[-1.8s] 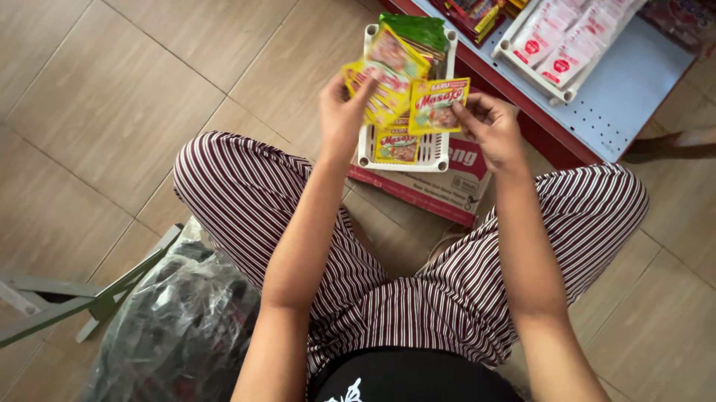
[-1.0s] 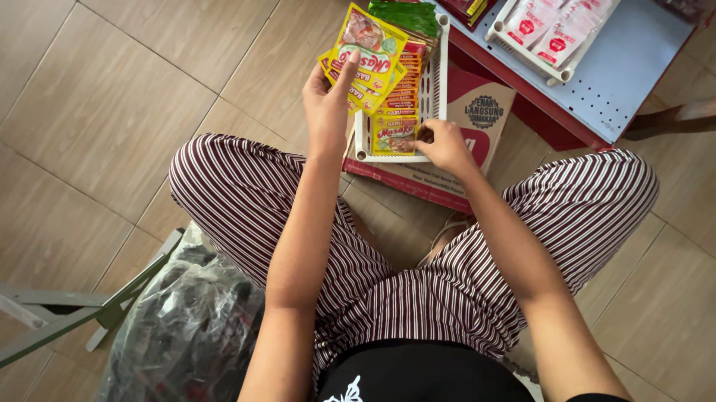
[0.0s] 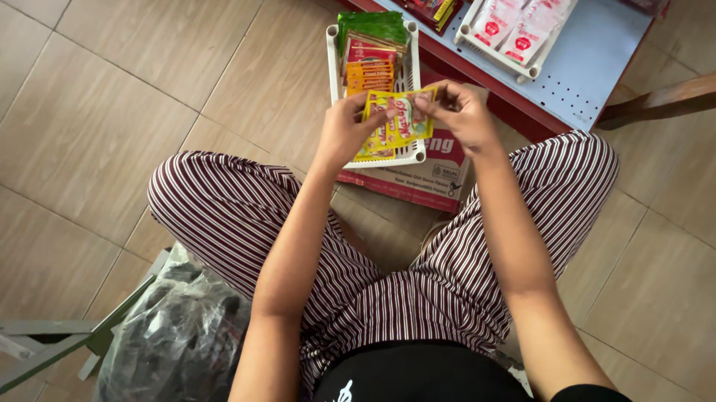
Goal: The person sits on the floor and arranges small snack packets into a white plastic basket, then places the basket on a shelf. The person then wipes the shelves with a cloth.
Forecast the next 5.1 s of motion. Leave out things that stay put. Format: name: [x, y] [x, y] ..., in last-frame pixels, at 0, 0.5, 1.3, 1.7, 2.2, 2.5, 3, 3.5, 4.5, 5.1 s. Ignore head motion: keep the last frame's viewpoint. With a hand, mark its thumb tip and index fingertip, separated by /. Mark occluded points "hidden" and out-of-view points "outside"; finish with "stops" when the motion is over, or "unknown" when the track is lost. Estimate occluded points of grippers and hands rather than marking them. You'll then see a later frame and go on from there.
yellow Masako sachet: [401, 116] [403, 102] [380, 136] [385, 137] [382, 136] [380, 139] [380, 141] [382, 146] stops
yellow Masako sachet: [378, 130] [337, 67] [347, 79] [369, 110] [364, 108] [364, 108] [368, 103] [377, 101] [391, 110] [415, 113]
yellow Masako sachet: [350, 97] [315, 67] [327, 78] hidden hidden hidden hidden hidden [385, 120] [372, 88]
left hand: [392, 112]/[388, 104] [320, 61]/[320, 52] [329, 73]/[334, 67] [351, 100]/[360, 99] [346, 97]/[354, 92] [346, 95]/[355, 91] [350, 91]/[360, 87] [359, 89]/[367, 81] [382, 99]/[388, 92] [371, 84]/[376, 79]
right hand: [419, 105]/[420, 96] [411, 115]/[411, 105] [380, 149]/[406, 119] [380, 150]/[404, 123] [382, 145]/[415, 98] [375, 144]/[413, 96] [383, 134]/[414, 90] [379, 130]/[414, 77] [407, 113]/[407, 100] [421, 118]/[425, 108]

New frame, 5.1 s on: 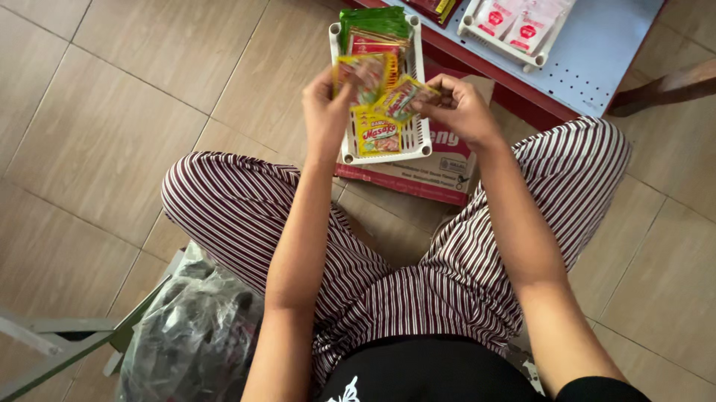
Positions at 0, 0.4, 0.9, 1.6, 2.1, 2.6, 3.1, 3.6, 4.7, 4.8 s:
yellow Masako sachet: [405, 100] [376, 118] [373, 136] [370, 143] [370, 143] hidden hidden hidden hidden hidden
yellow Masako sachet: [360, 79] [326, 66] [319, 69] [383, 110] [371, 130] [370, 129] [369, 126] [371, 125] [370, 138] [370, 138]
left hand: [358, 76]/[364, 71] [319, 58]/[325, 50] [313, 60]/[320, 53] [386, 102]/[388, 101] [325, 93]/[342, 110] [339, 113]/[350, 116] [337, 109]/[351, 112] [337, 108]/[350, 96] [324, 101]/[335, 86] [323, 98]/[337, 82]
right hand: [414, 105]/[417, 95] [391, 126]/[392, 118] [382, 146]/[386, 128] [395, 109]/[397, 95] [381, 138]/[395, 129] [374, 141]/[388, 106] [373, 144]/[398, 93] [369, 141]/[397, 87] [391, 92]/[392, 76] [397, 87]/[389, 77]

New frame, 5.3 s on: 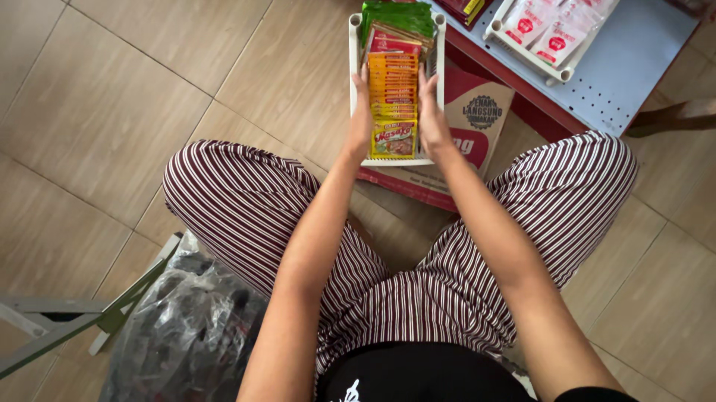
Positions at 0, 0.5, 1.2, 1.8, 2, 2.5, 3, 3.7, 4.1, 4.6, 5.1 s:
white plastic basket of mixed sachets: [396, 89] [396, 89] [396, 89] [399, 85] [396, 82] [438, 79] [605, 106] [623, 93] [620, 91] [631, 80] [631, 82]
yellow Masako sachet: [394, 138] [395, 134] [392, 130] [392, 133] [389, 131] [432, 133] [569, 148] [587, 130] [585, 128] [599, 117] [599, 117]
left hand: [354, 78]/[371, 60] [365, 107]/[383, 103] [359, 111]/[376, 108] [354, 100]/[343, 85] [355, 101]/[355, 88] [392, 104]/[391, 87] [545, 108]/[545, 90] [575, 160]/[600, 118] [552, 140]/[599, 107] [565, 131]/[606, 98] [559, 129]/[601, 93]
right hand: [437, 81]/[423, 65] [402, 136]/[414, 114] [401, 139]/[422, 112] [439, 109]/[464, 82] [432, 105]/[443, 86] [485, 105]/[499, 83] [636, 141]/[656, 128] [632, 135]/[645, 130] [611, 149]/[636, 143] [626, 143]/[644, 134] [623, 143]/[642, 136]

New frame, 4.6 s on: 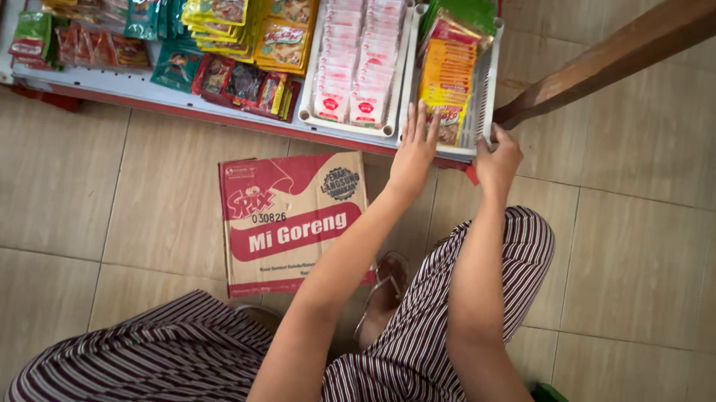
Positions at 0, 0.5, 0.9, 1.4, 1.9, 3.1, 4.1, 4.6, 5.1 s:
left hand: [420, 149]/[435, 110] [416, 147]/[430, 105] [445, 151]/[414, 91] [434, 128]/[412, 93] [434, 126]/[415, 88] [430, 127]/[421, 94] [434, 125]/[421, 84] [433, 125]/[419, 79] [280, 204]/[253, 170]
right hand: [480, 138]/[493, 123] [478, 138]/[493, 125] [470, 128]/[486, 118] [453, 131]/[468, 113] [461, 128]/[471, 120] [448, 126]/[465, 124] [438, 123]/[490, 100] [436, 127]/[489, 99] [386, 154]/[410, 124]

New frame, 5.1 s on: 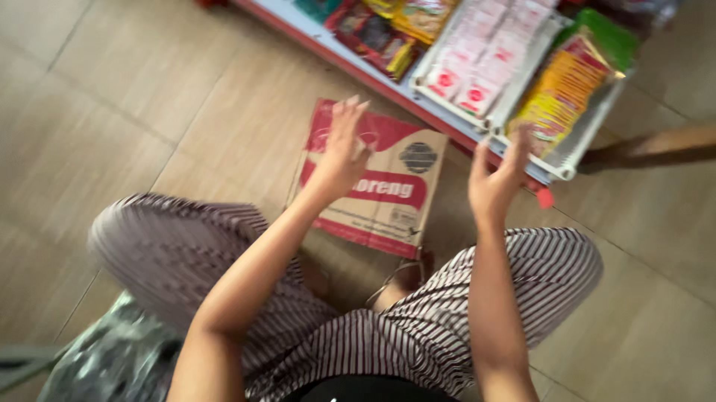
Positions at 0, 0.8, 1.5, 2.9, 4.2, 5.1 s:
Mi Goreng cardboard box: [369, 179] [350, 170] [294, 121] [165, 43] [251, 261] [251, 261]
left hand: [367, 149]/[362, 106] [237, 133]/[221, 116] [341, 211]/[326, 165] [122, 160]/[76, 149] [133, 360]/[84, 375] outside
right hand: [482, 142]/[520, 122] [450, 147]/[462, 133] [373, 155]/[388, 139] [192, 97]/[215, 28] [148, 294]/[153, 282] outside

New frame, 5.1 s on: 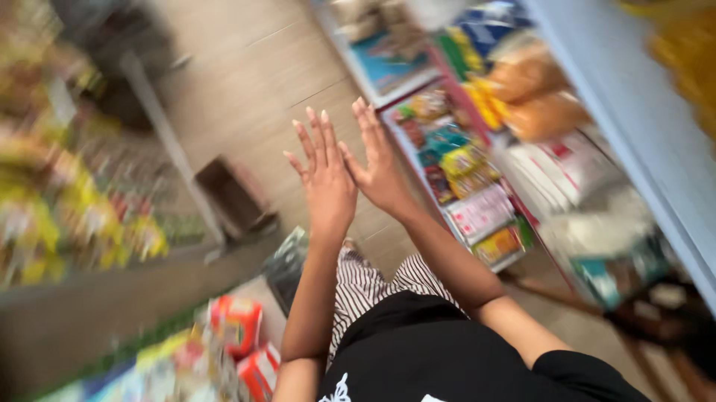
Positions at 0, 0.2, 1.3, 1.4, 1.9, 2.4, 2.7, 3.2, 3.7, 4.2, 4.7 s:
crumpled beige cloth: hidden hidden outside outside outside outside outside outside outside [701, 180] [616, 99]
left hand: [342, 157]/[322, 119] [427, 176]/[428, 133] [598, 144]/[622, 96] [590, 133]/[612, 83] [602, 115]/[630, 74] [638, 157]/[684, 130] [620, 158]/[644, 124] [629, 164]/[639, 120] [558, 170]/[560, 126] [547, 146]/[572, 112] [453, 132]/[448, 88]
right hand: [344, 150]/[359, 106] [431, 171]/[457, 134] [663, 99]/[709, 70] [674, 27]/outside [630, 153]/[649, 142] [620, 170]/[655, 162] outside [658, 227]/[683, 233] outside [585, 162]/[609, 149] [541, 97]/[565, 76]

